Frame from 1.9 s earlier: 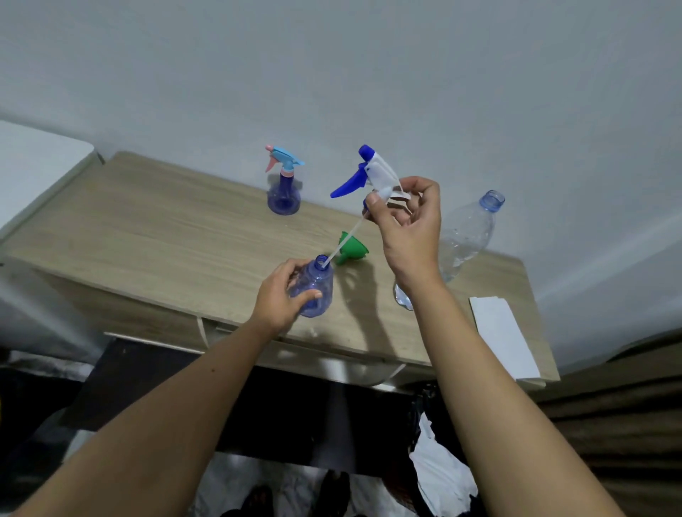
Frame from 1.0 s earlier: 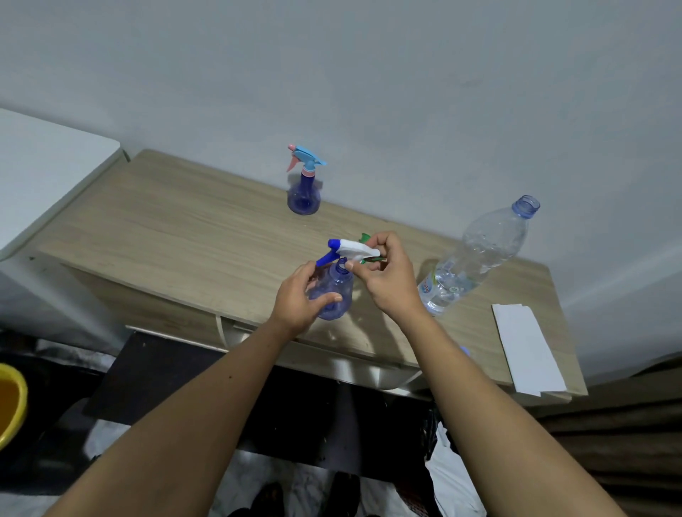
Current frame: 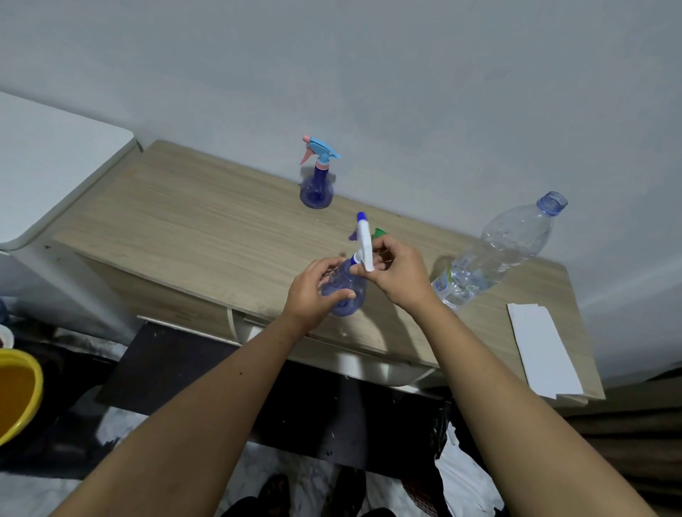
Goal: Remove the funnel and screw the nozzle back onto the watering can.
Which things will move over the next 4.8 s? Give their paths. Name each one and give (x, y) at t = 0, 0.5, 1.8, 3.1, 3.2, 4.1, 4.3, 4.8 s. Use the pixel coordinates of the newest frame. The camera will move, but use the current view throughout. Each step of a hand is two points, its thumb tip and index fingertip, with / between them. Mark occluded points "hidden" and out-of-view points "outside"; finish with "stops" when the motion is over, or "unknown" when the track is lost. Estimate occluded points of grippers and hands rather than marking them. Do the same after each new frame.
tall translucent blue spray bottle: (345, 288) (346, 289) (347, 288) (346, 288) (346, 288) (336, 325) (331, 334) (325, 343)
white and blue spray nozzle: (364, 241) (368, 243) (370, 244) (372, 244) (372, 244) (343, 248) (330, 256) (320, 265)
left hand: (355, 292)/(344, 262) (354, 291)/(344, 263) (356, 293)/(345, 264) (308, 288)/(292, 252) (295, 281)/(280, 247) (288, 271)/(268, 239) stops
right hand: (355, 275)/(365, 259) (353, 276)/(367, 257) (350, 274)/(370, 259) (356, 275)/(381, 265) (352, 277)/(388, 259) (332, 264)/(344, 260) (326, 268)/(328, 274) (316, 277)/(316, 289)

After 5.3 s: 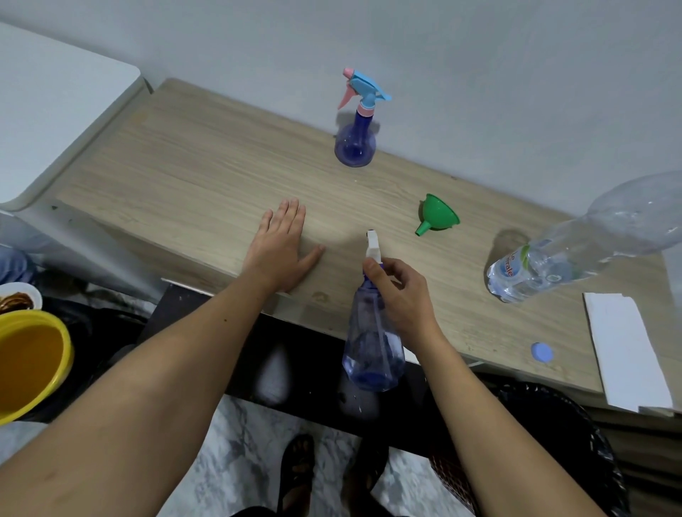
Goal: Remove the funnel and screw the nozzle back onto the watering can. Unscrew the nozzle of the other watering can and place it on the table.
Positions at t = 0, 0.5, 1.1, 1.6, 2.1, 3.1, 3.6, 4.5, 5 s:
tall translucent blue spray bottle: (373, 340) (376, 338) (373, 323) (383, 275) (381, 229) (416, 156) stops
white and blue spray nozzle: (373, 246) (376, 244) (385, 233) (413, 197) (410, 162) (438, 100) (438, 94) (442, 88) (442, 88)
left hand: (320, 245)/(298, 206) (320, 245)/(298, 205) (320, 246)/(298, 207) (321, 246)/(300, 209) (388, 256)/(386, 202) (431, 178)/(406, 146) (429, 178)/(405, 140) (369, 171)/(342, 143) (365, 163)/(340, 129)
right hand: (368, 260)/(365, 272) (369, 260)/(370, 268) (370, 251)/(378, 246) (395, 233)/(406, 207) (410, 196)/(410, 182) (435, 132)/(442, 119) (434, 126)/(443, 113) (386, 157)/(404, 140) (361, 117)/(374, 105)

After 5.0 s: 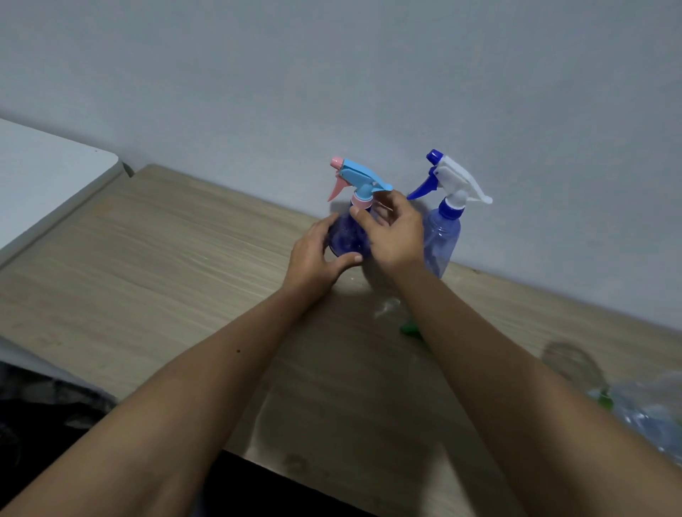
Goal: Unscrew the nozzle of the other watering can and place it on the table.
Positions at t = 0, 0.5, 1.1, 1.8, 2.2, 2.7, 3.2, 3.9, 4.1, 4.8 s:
small round purple spray bottle: (348, 236) (341, 271) (405, 406) (448, 482) (439, 464) (437, 462) (439, 467) (438, 462) (437, 461) (445, 464)
light blue and pink spray nozzle: (360, 179) (350, 213) (427, 358) (501, 467) (520, 502) (516, 496) (522, 512) (523, 507) (529, 506) (570, 516)
left hand: (363, 258)/(334, 217) (355, 298)/(326, 250) (420, 445)/(382, 372) outside/(428, 442) outside/(429, 431) outside/(423, 436) outside/(423, 431) outside/(424, 431) outside/(422, 431) outside/(426, 440)
right hand: (356, 208)/(372, 192) (344, 243)/(358, 229) (415, 391)/(427, 362) (472, 498)/(503, 458) (487, 492)/(503, 458) (490, 492)/(513, 475) (465, 500)/(512, 468) (474, 490)/(515, 463) (481, 491)/(510, 461) (499, 493)/(534, 459)

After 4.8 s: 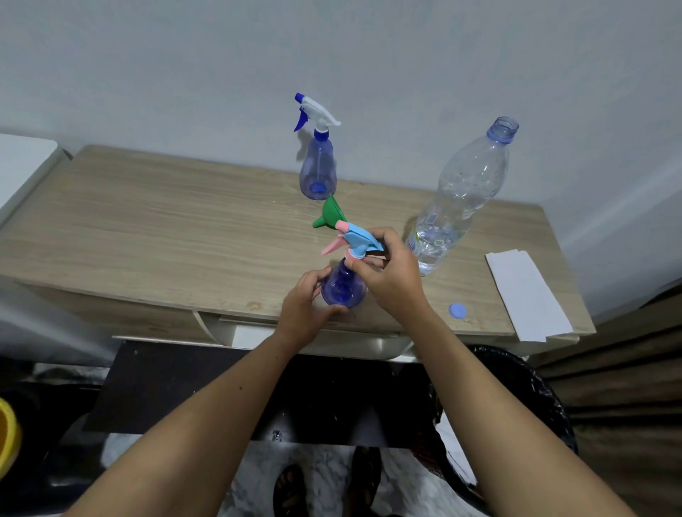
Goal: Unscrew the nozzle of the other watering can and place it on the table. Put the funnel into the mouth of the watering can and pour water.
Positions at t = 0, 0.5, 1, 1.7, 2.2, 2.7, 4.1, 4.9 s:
light blue and pink spray nozzle: (358, 240) (394, 177) (412, 217) (380, 263) (379, 263) (380, 264) (385, 268) (385, 268)
green funnel: (330, 214) (330, 214) (330, 214) (330, 214) (330, 214) (330, 214) (342, 211) (362, 230)
right hand: (347, 260)/(361, 241) (380, 208)/(408, 183) (403, 244)/(422, 220) (381, 279)/(395, 260) (381, 277)/(396, 259) (384, 278)/(398, 263) (357, 224)/(358, 218) (386, 248)/(380, 239)

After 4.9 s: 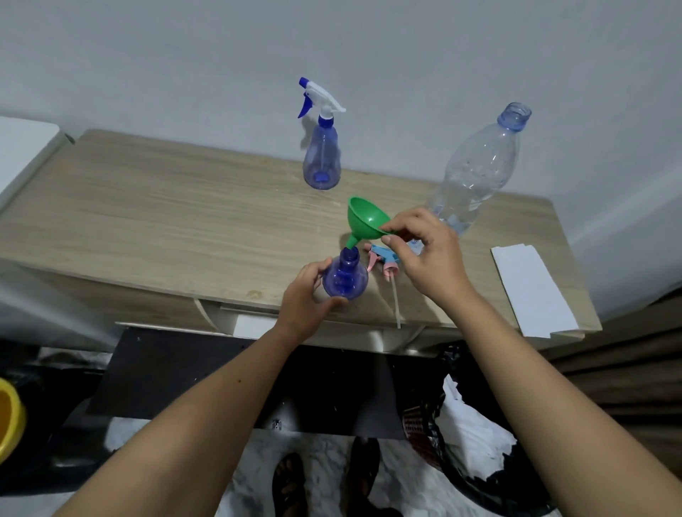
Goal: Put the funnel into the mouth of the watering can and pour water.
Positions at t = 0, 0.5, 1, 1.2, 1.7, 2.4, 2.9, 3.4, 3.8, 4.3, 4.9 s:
green funnel: (365, 220) (359, 231) (353, 238) stops
large clear plastic water bottle: (473, 176) (473, 176) (473, 176) (473, 176) (473, 176) (465, 187) (471, 201) (466, 221) (469, 254) (460, 289) (466, 278)
right hand: (390, 238)/(383, 229) (376, 250)/(374, 243) (368, 262)/(369, 251) (372, 261)/(373, 249) (428, 233)/(460, 217) (441, 188)/(479, 182) (446, 204)/(490, 188) (440, 227)/(486, 189) (442, 257)/(478, 200) (436, 288)/(446, 229) (441, 279)/(449, 218)

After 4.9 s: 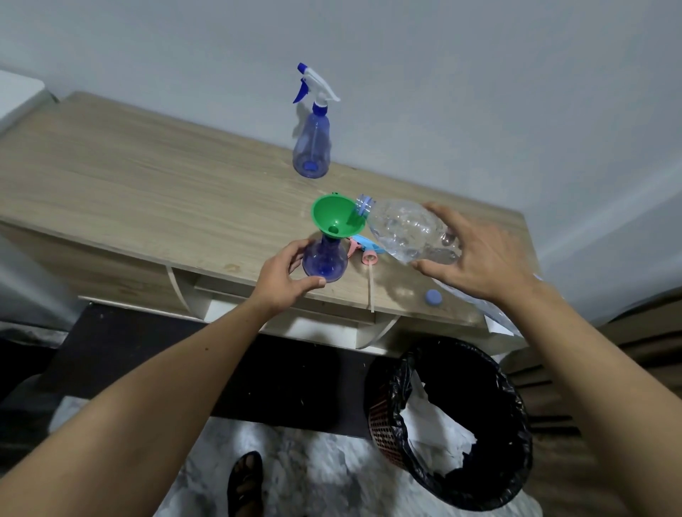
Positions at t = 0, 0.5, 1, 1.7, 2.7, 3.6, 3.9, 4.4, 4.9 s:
large clear plastic water bottle: (439, 254) (453, 252) (460, 251) (468, 255) (467, 254) (440, 259) (450, 250) (461, 187) (440, 161)
right hand: (416, 260)/(428, 203) (417, 263)/(431, 205) (423, 263)/(434, 203) (429, 267)/(435, 207) (428, 267)/(435, 207) (416, 266)/(435, 208) (419, 254)/(456, 201) (434, 189)/(491, 156) (422, 165)/(470, 144)

